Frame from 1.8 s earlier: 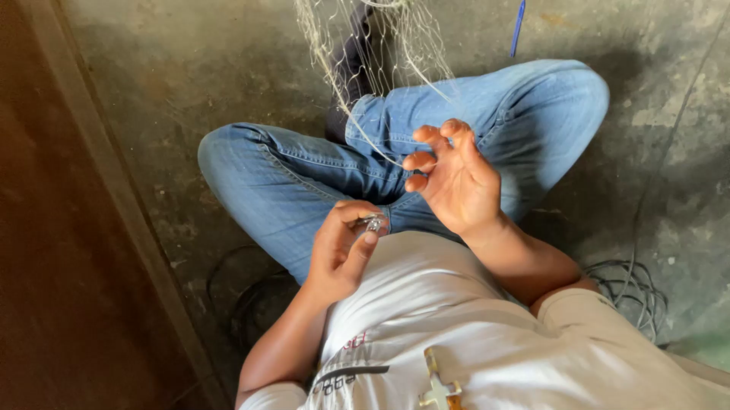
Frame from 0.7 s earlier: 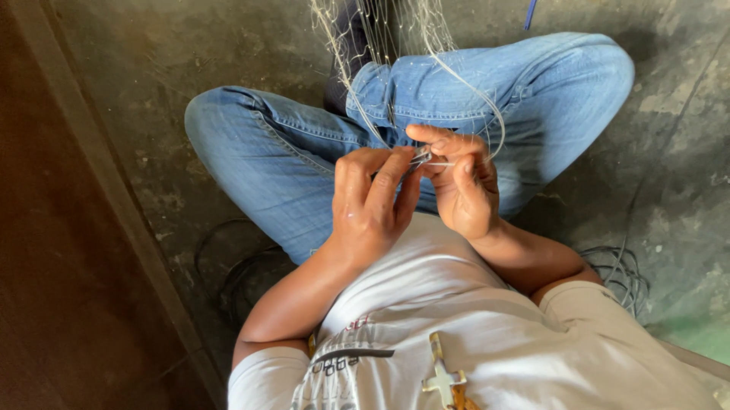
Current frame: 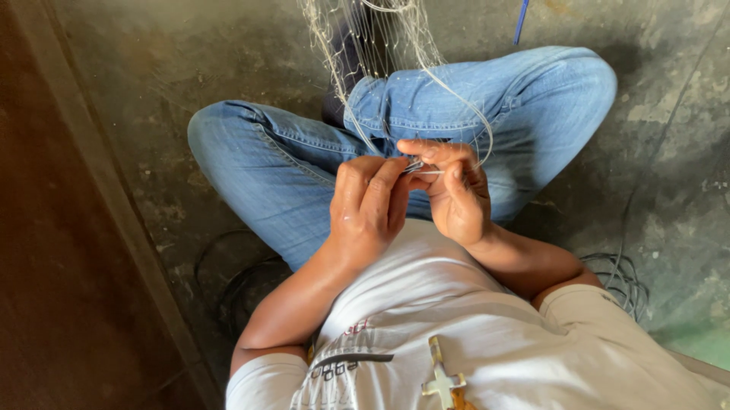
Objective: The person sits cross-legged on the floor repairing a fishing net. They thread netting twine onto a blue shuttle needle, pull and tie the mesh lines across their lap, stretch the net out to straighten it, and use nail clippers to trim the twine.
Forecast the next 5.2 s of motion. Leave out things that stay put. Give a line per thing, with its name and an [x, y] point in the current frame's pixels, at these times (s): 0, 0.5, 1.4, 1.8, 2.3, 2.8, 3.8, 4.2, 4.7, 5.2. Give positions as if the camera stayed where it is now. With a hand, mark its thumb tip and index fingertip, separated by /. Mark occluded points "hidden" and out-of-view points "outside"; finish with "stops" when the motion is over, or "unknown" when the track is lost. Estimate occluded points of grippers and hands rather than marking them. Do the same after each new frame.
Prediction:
white fishing net: [374, 48] [363, 40] [362, 45] [410, 23] outside outside outside [280, 12] [282, 22] [338, 32]
blue shuttle needle: [521, 19] [521, 19] [521, 19] [521, 19] [521, 19] [504, 44] [491, 11] [363, 182] [339, 189] [342, 169]
metal nail clippers: [412, 166] [341, 222] hidden hidden hidden hidden hidden hidden hidden hidden
left hand: [406, 173]/[405, 158] [344, 224]/[340, 213] outside [410, 266]/[425, 268] [433, 158]/[443, 159] [414, 148]/[423, 141] [343, 158]/[349, 152] [348, 185]/[354, 168] [342, 187]/[345, 183] [342, 163]/[341, 156]
right hand: [460, 168]/[430, 163] [460, 144]/[435, 141] [465, 154]/[443, 163] [505, 174]/[485, 172] [510, 118]/[489, 113] [489, 16]/[503, 13] [489, 34]/[491, 44] [377, 196]/[374, 198] [394, 131]/[343, 153] [456, 118]/[442, 132]

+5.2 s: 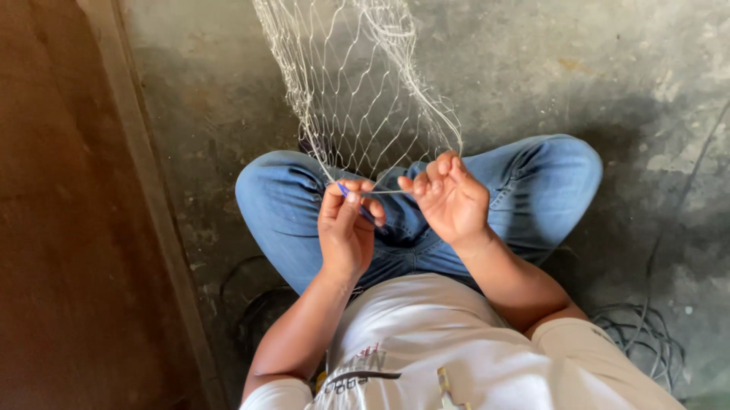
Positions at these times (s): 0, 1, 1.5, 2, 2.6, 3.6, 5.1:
white fishing net: [356, 85] [372, 105] [376, 89] [380, 102] [379, 112] [394, 117] [392, 130]
blue shuttle needle: [352, 199] [357, 222] [142, 281] [378, 231] [343, 241] [74, 306] [297, 255]
left hand: [353, 194]/[353, 188] [375, 213]/[370, 213] [100, 274]/[107, 268] [394, 227]/[416, 227] [358, 235]/[376, 236] [14, 314]/[66, 289] [292, 254]/[305, 244]
right hand: [458, 159]/[445, 170] [479, 185]/[464, 200] [420, 187]/[447, 189] [411, 201]/[446, 207] [406, 222]/[442, 216] [421, 206]/[453, 206] [412, 240]/[450, 230]

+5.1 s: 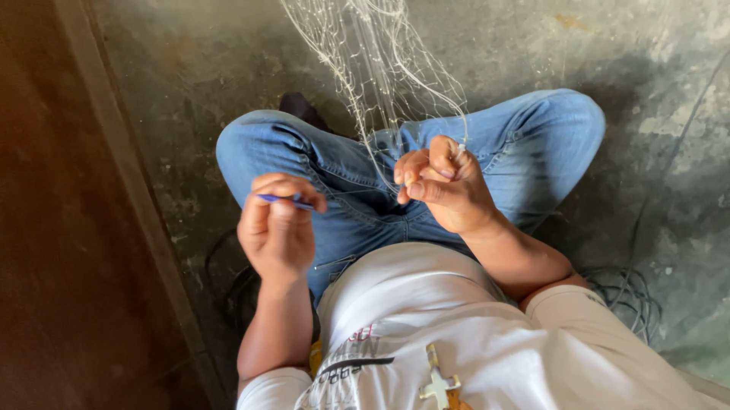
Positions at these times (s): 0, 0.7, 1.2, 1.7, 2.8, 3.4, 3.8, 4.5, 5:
white fishing net: [386, 68] [388, 69] [383, 71] [382, 72] [376, 81] [375, 86] [376, 87] [380, 90] [384, 91]
blue shuttle needle: [285, 202] [223, 216] [390, 185] [406, 181] [384, 245] [373, 223] [366, 248] [360, 262] [365, 264]
left hand: [279, 202]/[293, 193] [200, 226]/[217, 202] [379, 183]/[378, 177] [411, 198]/[427, 198] [386, 253]/[390, 230] [382, 224]/[382, 213] [377, 234]/[391, 238] [375, 246]/[386, 250] [382, 246]/[393, 252]
right hand: [407, 190]/[446, 179] [410, 192]/[449, 176] [406, 198]/[445, 181] [400, 192]/[442, 176] [411, 198]/[444, 177] [407, 203]/[441, 176] [401, 215]/[442, 186] [394, 212]/[442, 196] [395, 210]/[439, 195]

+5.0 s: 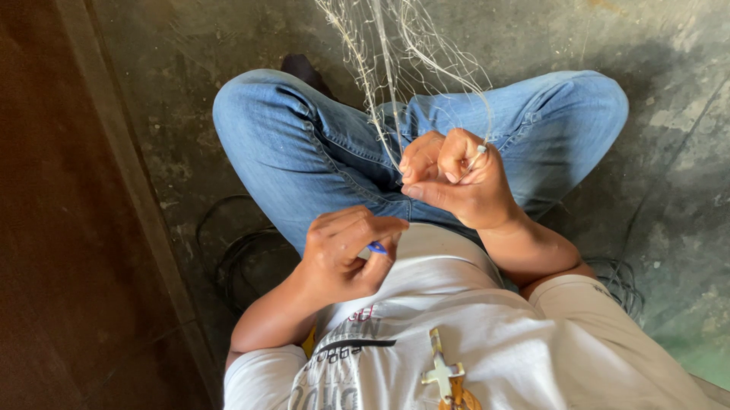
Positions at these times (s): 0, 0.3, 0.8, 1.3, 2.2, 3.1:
white fishing net: [405, 59] [412, 60] [408, 61] [407, 59] [434, 47] [414, 50]
blue shuttle needle: [375, 247] [393, 217] [413, 179] [424, 208] outside [289, 280]
left hand: [395, 229]/[405, 236] [399, 220]/[418, 183] [409, 183]/[414, 176] [417, 235]/[437, 249] [347, 401]/[350, 395] [291, 290]/[302, 277]
right hand: [406, 192]/[455, 179] [434, 185]/[455, 164] [445, 175]/[445, 170] [439, 173]/[442, 170] [420, 153]/[445, 149] [449, 146]/[440, 144]

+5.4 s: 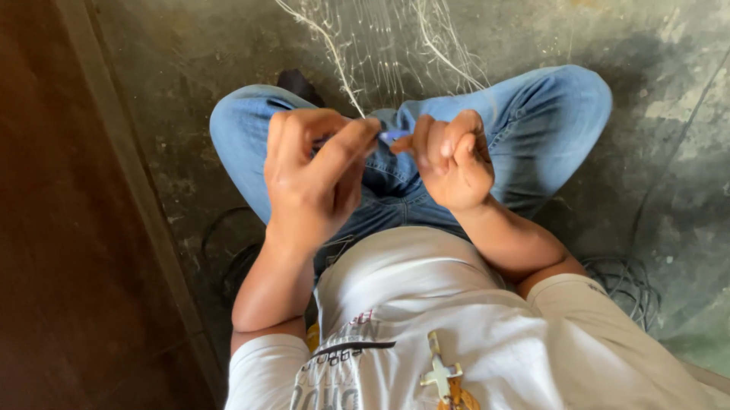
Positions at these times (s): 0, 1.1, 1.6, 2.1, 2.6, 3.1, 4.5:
white fishing net: [390, 48] [382, 36] [393, 39] [407, 40] [412, 41] [405, 44] [406, 47]
blue shuttle needle: [388, 136] [432, 146] [469, 240] [450, 205] [425, 146] [424, 151] [469, 212]
left hand: [357, 141]/[373, 130] [424, 151]/[429, 131] [469, 265]/[486, 266] [424, 225]/[440, 212] [399, 149]/[410, 140] [415, 153]/[415, 142] [453, 215]/[463, 206]
right hand: [466, 143]/[448, 153] [466, 124]/[447, 140] [499, 154]/[483, 165] [514, 144]/[480, 156] [497, 155]/[470, 165] [496, 153]/[468, 166] [508, 138]/[494, 148]

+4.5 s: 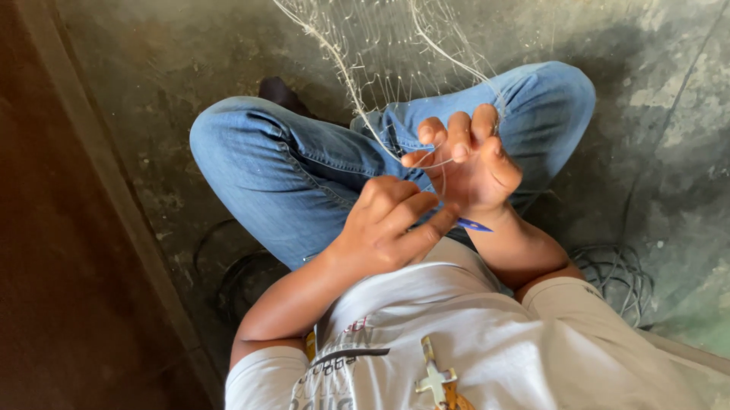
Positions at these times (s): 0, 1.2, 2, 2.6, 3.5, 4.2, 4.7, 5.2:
white fishing net: [390, 55] [398, 57] [407, 63] [411, 67] [417, 64] [412, 65] [394, 64] [430, 67]
blue shuttle needle: [462, 222] [439, 230] [474, 294] [472, 250] [483, 271] [428, 163] [414, 188] [384, 233]
left hand: [445, 226]/[455, 215] [435, 244]/[446, 232] [445, 286]/[479, 280] [443, 255]/[460, 245] [457, 265]/[474, 246] [409, 165]/[413, 161] [404, 224]/[412, 210] [385, 241]/[389, 225]
right hand: [498, 144]/[484, 154] [520, 154]/[495, 164] [511, 159]/[490, 167] [523, 167]/[499, 178] [463, 160]/[461, 167] [477, 154]/[472, 177] [462, 151]/[454, 170] [469, 171]/[481, 163]

